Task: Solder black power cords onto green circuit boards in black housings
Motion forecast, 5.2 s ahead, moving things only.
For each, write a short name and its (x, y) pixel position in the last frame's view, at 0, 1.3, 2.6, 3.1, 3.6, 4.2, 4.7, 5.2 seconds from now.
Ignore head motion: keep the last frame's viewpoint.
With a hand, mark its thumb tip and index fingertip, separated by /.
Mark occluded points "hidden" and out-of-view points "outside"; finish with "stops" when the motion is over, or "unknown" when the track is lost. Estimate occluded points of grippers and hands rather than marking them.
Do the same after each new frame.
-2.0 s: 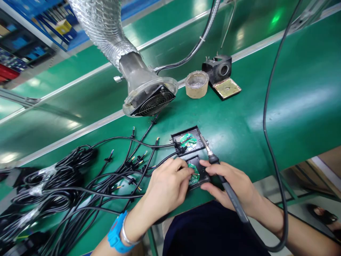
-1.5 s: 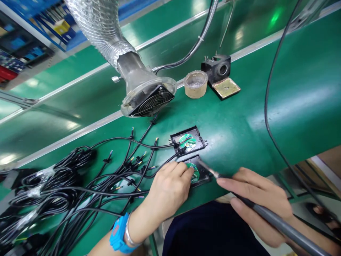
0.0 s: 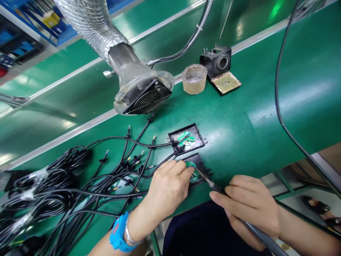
soldering iron: (240, 217) (255, 63) (232, 66) stops
black housing with green circuit board: (186, 139) (186, 139) (190, 146) (156, 162) (156, 155) stops
black housing with green circuit board: (193, 171) (198, 171) (178, 181) stops
coiled black power cord: (74, 160) (74, 160) (52, 173) (36, 177) (43, 173) (55, 166) (58, 164) (63, 163)
left hand: (188, 172)/(193, 171) (188, 177)/(188, 180) (181, 161)/(181, 152) (152, 180)/(151, 178) (161, 171)/(153, 154) (152, 164)/(149, 149) (151, 166)/(155, 150) (152, 166)/(156, 151)
right hand: (232, 207)/(212, 197) (236, 62)/(244, 54) (141, 149)/(144, 148) (146, 134)/(143, 136) (158, 142)/(164, 144) (153, 143)/(159, 143) (155, 141)/(162, 140) (158, 144)/(163, 146)

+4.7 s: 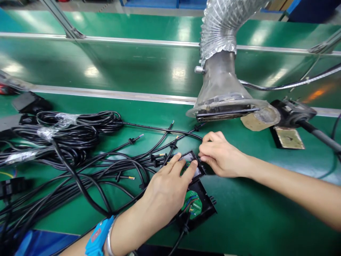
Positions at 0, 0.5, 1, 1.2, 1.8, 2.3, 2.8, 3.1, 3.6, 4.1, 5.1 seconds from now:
black housing with green circuit board: (190, 168) (190, 166) (191, 166) (192, 165) (193, 165) (180, 181) (180, 178) (183, 170) (179, 169) stops
left hand: (184, 178)/(195, 163) (184, 178)/(195, 165) (183, 176)/(195, 163) (187, 176)/(196, 163) (198, 178)/(198, 160) (180, 209)/(174, 200) (174, 185)/(178, 181) (188, 186)/(175, 187) (177, 181)/(173, 177) (164, 178)/(167, 173) (160, 174)/(164, 176)
right hand: (202, 156)/(208, 159) (202, 160)/(205, 164) (204, 158)/(204, 162) (202, 158)/(203, 160) (200, 158)/(201, 161) (195, 182)/(188, 188) (189, 180)/(182, 178) (184, 178)/(182, 182) (179, 177)/(177, 179) (178, 176)/(174, 175) (174, 172)/(173, 169)

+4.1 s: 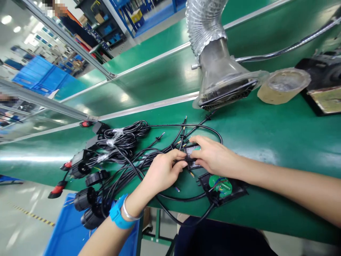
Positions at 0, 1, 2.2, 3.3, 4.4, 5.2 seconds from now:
black housing with green circuit board: (195, 155) (196, 154) (198, 155) (201, 154) (207, 155) (205, 148)
left hand: (184, 161)/(187, 157) (181, 158)/(184, 159) (183, 156)/(184, 157) (186, 160)/(187, 159) (190, 159)/(191, 161) (189, 155)/(191, 155)
right hand: (197, 160)/(194, 159) (192, 156)/(192, 155) (193, 155)/(195, 156) (195, 156)/(196, 160) (194, 157)/(197, 158) (201, 155)/(197, 152)

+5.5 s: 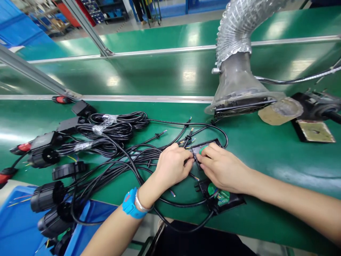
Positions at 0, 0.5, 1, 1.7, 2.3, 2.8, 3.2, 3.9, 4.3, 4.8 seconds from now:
black housing with green circuit board: (222, 195) (222, 195) (219, 195) (222, 195) (204, 191) (196, 188) (196, 186) (191, 186) (194, 198) (187, 196)
left hand: (193, 160)/(192, 160) (193, 154)/(190, 154) (197, 203)/(198, 201) (221, 211)/(218, 189) (209, 207)/(199, 182) (199, 202)/(195, 178) (200, 202)/(202, 183) (204, 205)/(206, 182) (187, 220)/(181, 196) (179, 211)/(182, 212)
right hand: (202, 166)/(198, 162) (215, 163)/(207, 158) (221, 201)/(217, 198) (214, 177)/(218, 174) (223, 183)/(218, 182) (207, 178)/(210, 179) (211, 175)/(207, 176) (211, 182)/(209, 181) (205, 191)/(201, 185) (194, 192)/(191, 199)

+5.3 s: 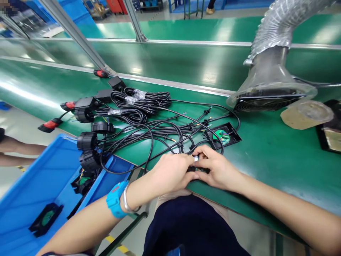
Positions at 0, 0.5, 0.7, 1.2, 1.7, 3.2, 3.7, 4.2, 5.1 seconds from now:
left hand: (196, 174)/(191, 168) (195, 171)/(189, 170) (191, 170)/(187, 170) (181, 173)/(182, 169) (179, 173)/(182, 169) (198, 183)/(204, 172) (185, 178)/(189, 176) (187, 174)/(188, 177) (185, 174)/(189, 173)
right hand: (192, 173)/(194, 170) (195, 169)/(193, 171) (195, 169)/(193, 170) (190, 170)/(188, 170) (188, 172)/(189, 175) (219, 172)/(213, 160) (209, 181)/(205, 166) (204, 181)/(199, 169) (194, 193)/(191, 169)

